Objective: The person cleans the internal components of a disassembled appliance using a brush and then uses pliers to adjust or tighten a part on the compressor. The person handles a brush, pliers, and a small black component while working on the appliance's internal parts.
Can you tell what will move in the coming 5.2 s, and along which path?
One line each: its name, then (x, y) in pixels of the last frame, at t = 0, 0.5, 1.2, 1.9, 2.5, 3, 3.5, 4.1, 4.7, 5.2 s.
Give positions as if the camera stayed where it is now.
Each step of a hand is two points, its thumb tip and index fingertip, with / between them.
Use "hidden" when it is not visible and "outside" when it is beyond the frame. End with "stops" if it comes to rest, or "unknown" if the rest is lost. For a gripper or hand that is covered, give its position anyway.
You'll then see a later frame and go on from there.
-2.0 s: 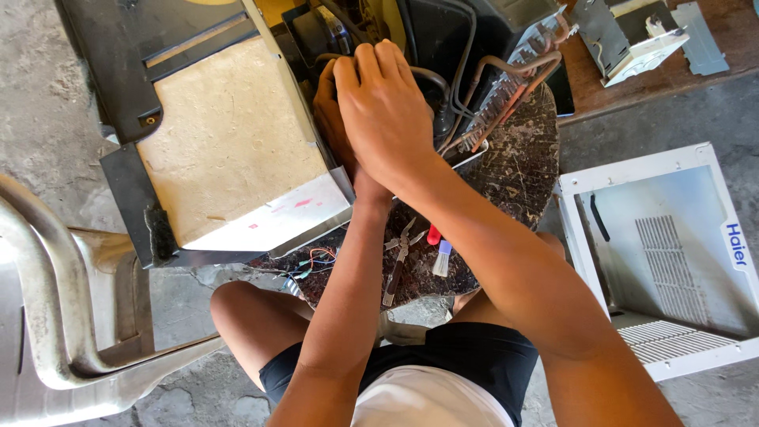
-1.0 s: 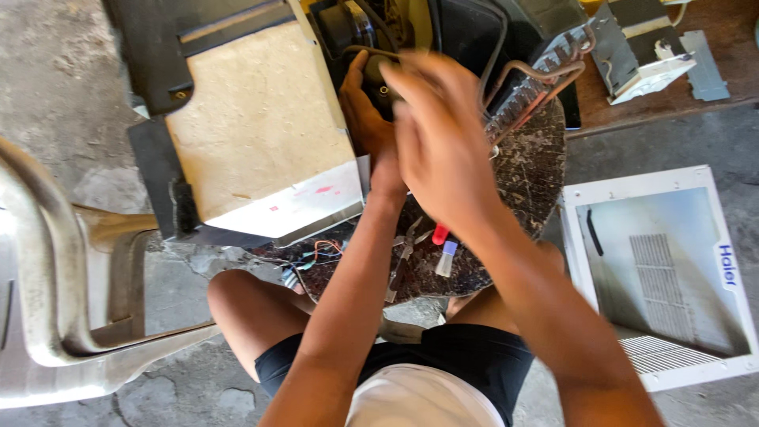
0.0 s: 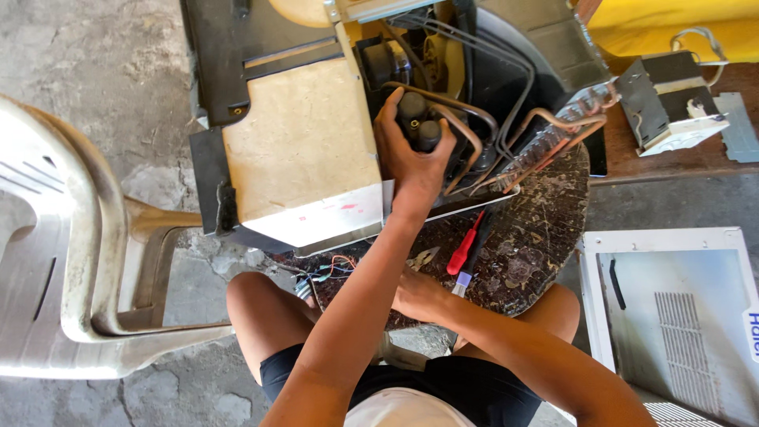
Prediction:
metal multi-tool pliers with brown handles: (415, 266) (425, 300) (465, 46) (420, 54) (423, 38) (434, 23) (439, 41) (433, 42) (428, 44) (418, 53)
left hand: (444, 122)/(398, 90) (440, 125)/(396, 93) (446, 124)/(397, 93) (448, 126)/(394, 92) (414, 174)/(355, 105) (439, 57)/(408, 22) (455, 72)/(429, 43) (450, 86)/(449, 59) (468, 73)/(459, 63) (436, 71)/(424, 59)
right hand: (381, 298)/(373, 272) (443, 324)/(425, 313) (500, 45)/outside (437, 67)/outside (394, 61)/outside (381, 21)/outside outside outside outside outside

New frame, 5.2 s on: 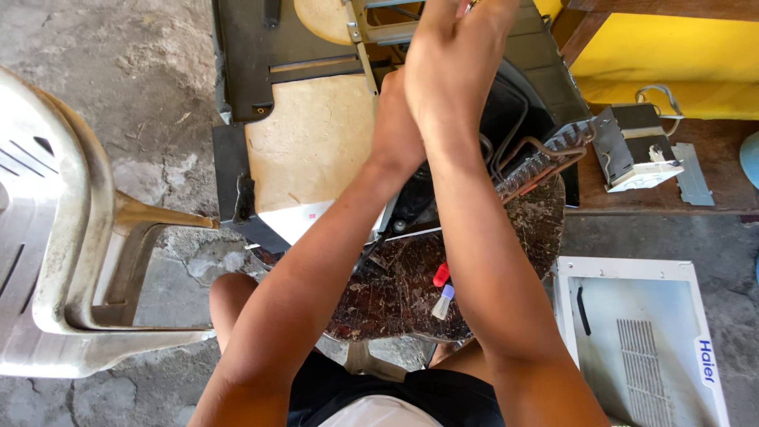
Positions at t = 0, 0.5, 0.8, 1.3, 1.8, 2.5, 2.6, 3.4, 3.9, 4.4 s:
metal multi-tool pliers with brown handles: (451, 80) (442, 87) (437, 95) (441, 91) (446, 85) (424, 79) (427, 78) (436, 68) stops
left hand: (457, 97)/(446, 85) (471, 115)/(465, 103) (464, 128)/(459, 107) (457, 118)/(451, 100) (478, 114)/(475, 100) (458, 100)/(416, 85) (463, 101)/(418, 89) (466, 94)/(442, 78) (464, 99)/(437, 89) (463, 96)/(435, 87)
right hand: outside (478, 14)/(418, 32) (422, 26)/(407, 52) (424, 7)/outside (445, 28)/(420, 63) outside outside outside/(388, 7) outside/(388, 6) outside/(389, 1)

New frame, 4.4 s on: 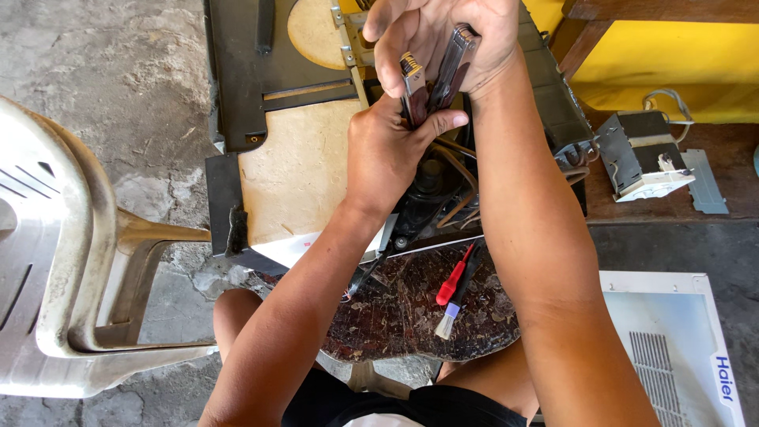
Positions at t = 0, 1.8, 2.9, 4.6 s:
metal multi-tool pliers with brown handles: (432, 90) (438, 87) (439, 86) (423, 152)
left hand: (460, 115)/(432, 106) (463, 109)/(451, 98) (460, 113)/(450, 112) (452, 124)/(446, 135)
right hand: outside/(382, 24) outside/(428, 36) (445, 12)/(412, 92) unknown

